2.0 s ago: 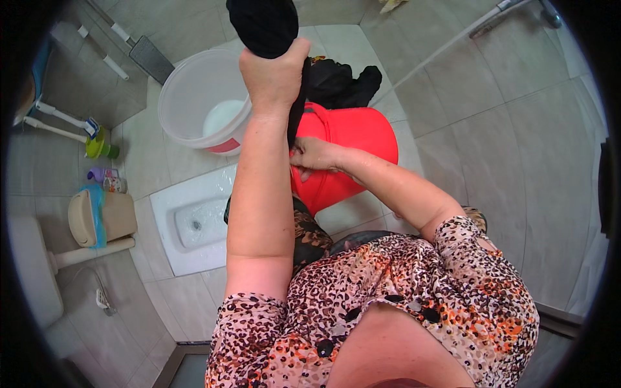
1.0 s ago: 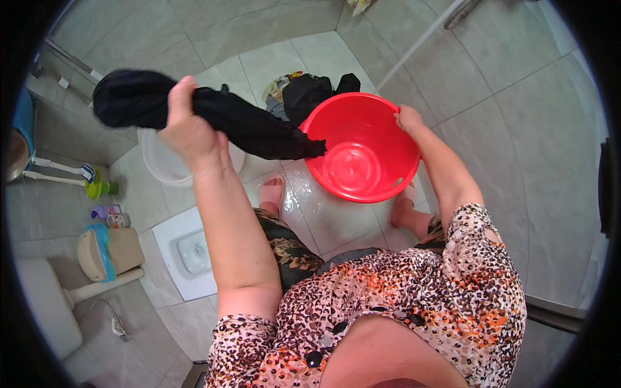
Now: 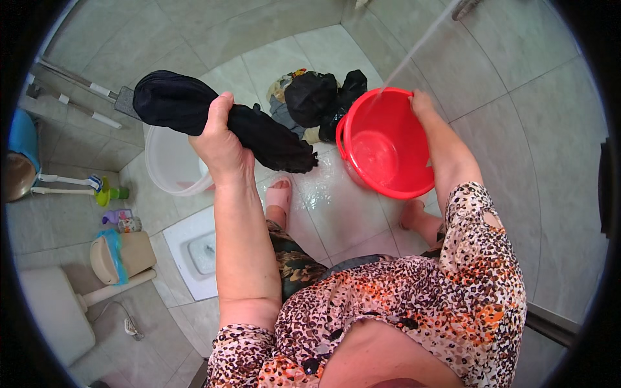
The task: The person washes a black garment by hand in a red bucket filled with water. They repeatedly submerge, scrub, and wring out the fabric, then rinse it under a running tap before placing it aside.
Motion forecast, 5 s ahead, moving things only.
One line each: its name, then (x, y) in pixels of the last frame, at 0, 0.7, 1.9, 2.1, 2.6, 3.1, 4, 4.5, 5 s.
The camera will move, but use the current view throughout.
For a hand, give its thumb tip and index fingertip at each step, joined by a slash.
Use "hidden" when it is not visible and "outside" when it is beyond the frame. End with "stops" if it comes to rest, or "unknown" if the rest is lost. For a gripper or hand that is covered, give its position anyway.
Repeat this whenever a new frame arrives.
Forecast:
red plastic bucket: (388, 144) (378, 123) (364, 127) stops
long black garment: (225, 118) (213, 107) (217, 97) (257, 84) (360, 103) (322, 89) (299, 164) (303, 155) (315, 166)
left hand: (222, 96)/(223, 100) (219, 83)/(211, 85) (228, 71)/(224, 72) (279, 96)/(275, 95) (357, 133)/(350, 120) (240, 69)/(263, 57) (260, 98)/(280, 88) (268, 93)/(288, 89) (303, 105)/(313, 109)
right hand: (408, 98)/(412, 94) (363, 163)/(364, 152) (297, 98)/(243, 123) (297, 91)/(253, 106) (341, 52)/(319, 64) (305, 73)/(296, 80) (303, 105)/(273, 114) (268, 66)/(264, 69) (275, 85)/(271, 59)

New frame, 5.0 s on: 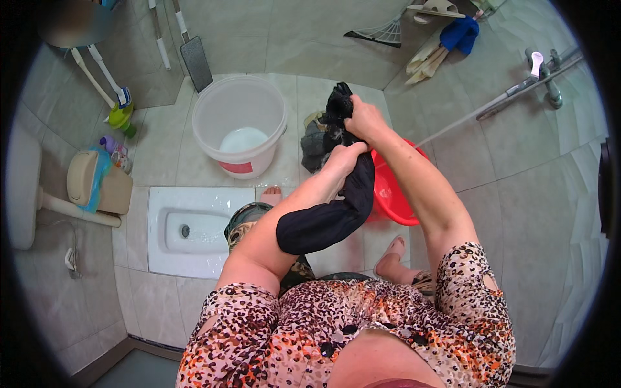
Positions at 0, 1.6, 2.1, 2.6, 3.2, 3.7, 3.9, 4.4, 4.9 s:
long black garment: (344, 199) (319, 200) (316, 195) (308, 191) (344, 139) (353, 122) (354, 114) (370, 128) (380, 108)
left hand: (365, 146)/(368, 153) (378, 151)/(378, 142) (372, 146)/(348, 125) (370, 148)/(353, 125) (321, 115)/(311, 115) (336, 98)/(332, 92) (364, 111)/(354, 91) (402, 170)/(400, 128) (322, 109)/(308, 113)
right hand: (347, 120)/(353, 99) (348, 124)/(353, 122) (341, 112)/(347, 113) (324, 126)/(334, 110) (366, 152)/(380, 124) (382, 112)/(378, 117) (375, 105)/(365, 111) (360, 106)/(360, 116) (404, 87)/(399, 86)

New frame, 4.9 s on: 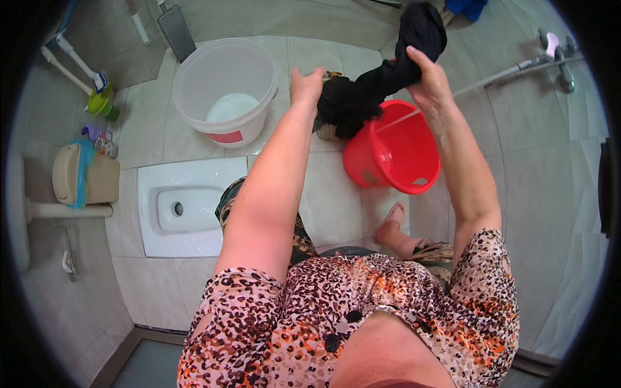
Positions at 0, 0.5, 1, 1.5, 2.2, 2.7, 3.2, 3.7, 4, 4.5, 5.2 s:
red plastic bucket: (395, 148) (395, 148) (395, 148) (406, 164) (398, 171) (400, 181) (386, 180) (386, 183) (391, 188) (417, 193) (430, 182)
long black garment: (393, 70) (462, 137) (427, 158) (427, 158) (427, 158) (427, 158) (427, 158) (427, 158) hidden hidden hidden
shiny black garment: hidden (368, 108) (368, 108) (368, 108) (354, 120) (357, 79) (395, 78) (399, 144) (395, 172) (385, 191) (385, 191)
charcoal black garment: (336, 99) (336, 99) (336, 99) (336, 99) (336, 99) (336, 99) (336, 99) (336, 99) (336, 99) (336, 99) (330, 124)
left hand: (321, 69)/(306, 72) (352, 101)/(341, 91) (347, 119)/(339, 106) (315, 157)/(311, 154) (324, 145)/(320, 142) (345, 56)/(346, 57) outside (399, 74)/(391, 72) (398, 108)/(397, 111) (303, 131)/(297, 130) (299, 113)/(292, 112)
right hand: (415, 49)/(409, 47) (482, 102)/(491, 87) (431, 138)/(431, 144) (375, 204)/(381, 201) (373, 255)/(379, 241) (357, 248)/(365, 238) (346, 194)/(359, 177) (352, 202)/(359, 196) (353, 205)/(359, 198) (360, 226)/(366, 218) (363, 235)/(370, 221)

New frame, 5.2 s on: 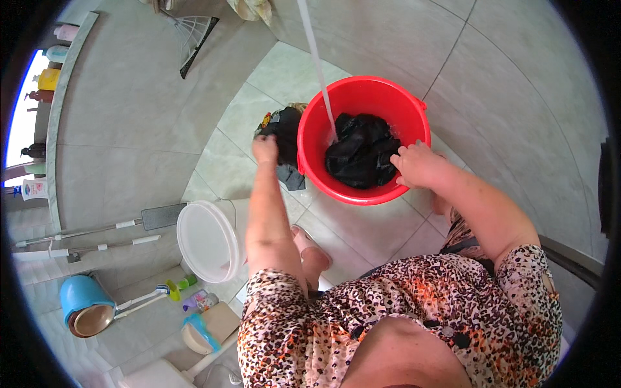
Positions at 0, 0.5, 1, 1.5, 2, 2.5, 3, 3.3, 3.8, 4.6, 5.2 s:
red plastic bucket: (364, 140) (411, 166) (421, 163) (409, 168) (338, 209) (338, 209) (338, 209) (338, 209) (338, 209) (385, 170) (392, 165)
charcoal black garment: (283, 134) (212, 133) (269, 106) (344, 133) (351, 123) (410, 106) (413, 114) (418, 113) (430, 93) (404, 131) (399, 148)
left hand: (267, 138)/(264, 141) (107, 97)/(120, 90) (99, 64)/(120, 40) (312, 178)/(307, 169) (337, 195)/(329, 177) (357, 215)/(347, 196) (353, 200)/(343, 183) (357, 214)/(348, 195) (361, 236)/(352, 215) (384, 187)/(380, 174) (384, 193)/(383, 174)
right hand: (400, 184)/(398, 163) (377, 160)/(375, 150) (376, 152)/(372, 144) (380, 150)/(376, 141) (382, 142)/(369, 114) (395, 124)/(363, 96) (437, 141)/(425, 132) (426, 148)/(410, 132) (389, 92)/(393, 66) (387, 112)/(389, 100) (411, 162)/(397, 140)

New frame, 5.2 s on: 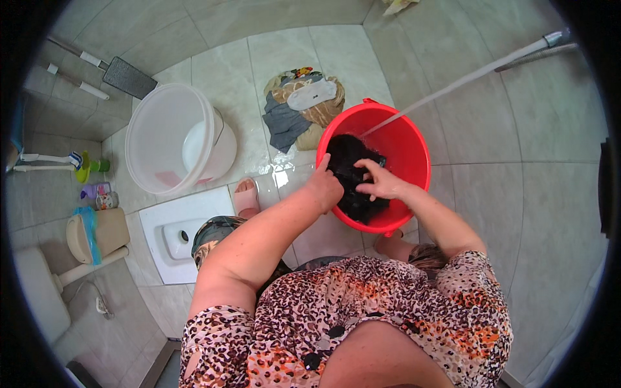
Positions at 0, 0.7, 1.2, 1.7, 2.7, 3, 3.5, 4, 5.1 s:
red plastic bucket: (374, 168) (381, 160) (386, 154) (386, 157) (379, 161) (380, 157) (378, 162) (374, 167) (375, 167)
charcoal black garment: (355, 178) (361, 173) (357, 183) (363, 184) (362, 176) (361, 178) (360, 180) (358, 175) (368, 182)
left hand: (322, 208)/(327, 194) (326, 220)/(326, 206) (328, 221)/(327, 209) (329, 225)/(329, 213) (332, 228)/(331, 213) (332, 232)/(330, 218) (332, 227)/(331, 213) (330, 224)/(330, 210) (330, 228)/(330, 215)
right hand: (357, 194)/(352, 173) (346, 181)/(341, 177) (356, 142)/(356, 140) (357, 151)/(353, 150) (356, 206)/(337, 180) (341, 186)/(339, 162) (374, 159)/(375, 170) (374, 206)/(364, 181) (382, 168)/(389, 175)

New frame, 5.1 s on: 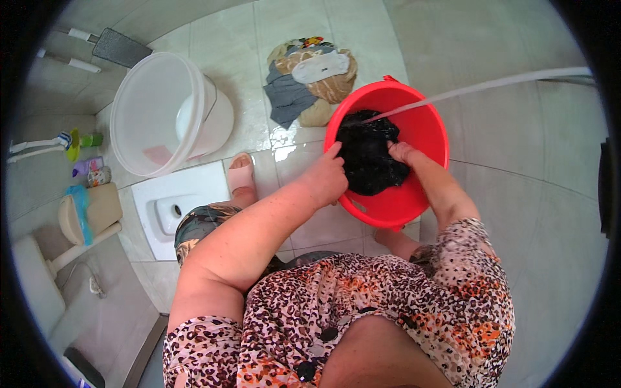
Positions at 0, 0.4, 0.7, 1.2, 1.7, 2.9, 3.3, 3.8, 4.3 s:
red plastic bucket: (386, 154) (384, 156) (387, 157) (389, 159) (387, 169) (393, 169) (389, 170) stops
charcoal black garment: (372, 153) (370, 158) (369, 155) (367, 162) (371, 163) (373, 168) (376, 168) (369, 168) (368, 173)
left hand: (329, 201)/(330, 188) (330, 203)/(330, 188) (329, 205)/(329, 190) (332, 206)/(330, 200) (325, 201)/(327, 188) (338, 183)/(332, 183) (335, 178)/(331, 179) (335, 180)/(331, 179) (338, 183)/(332, 181)
right hand: (387, 140)/(394, 148) (374, 178)/(386, 173) (352, 171)/(340, 146) (355, 137)/(356, 121) (375, 139)/(383, 136) (345, 140)/(352, 134) (391, 152)/(393, 150) (354, 175)/(352, 138) (361, 146)/(370, 134)

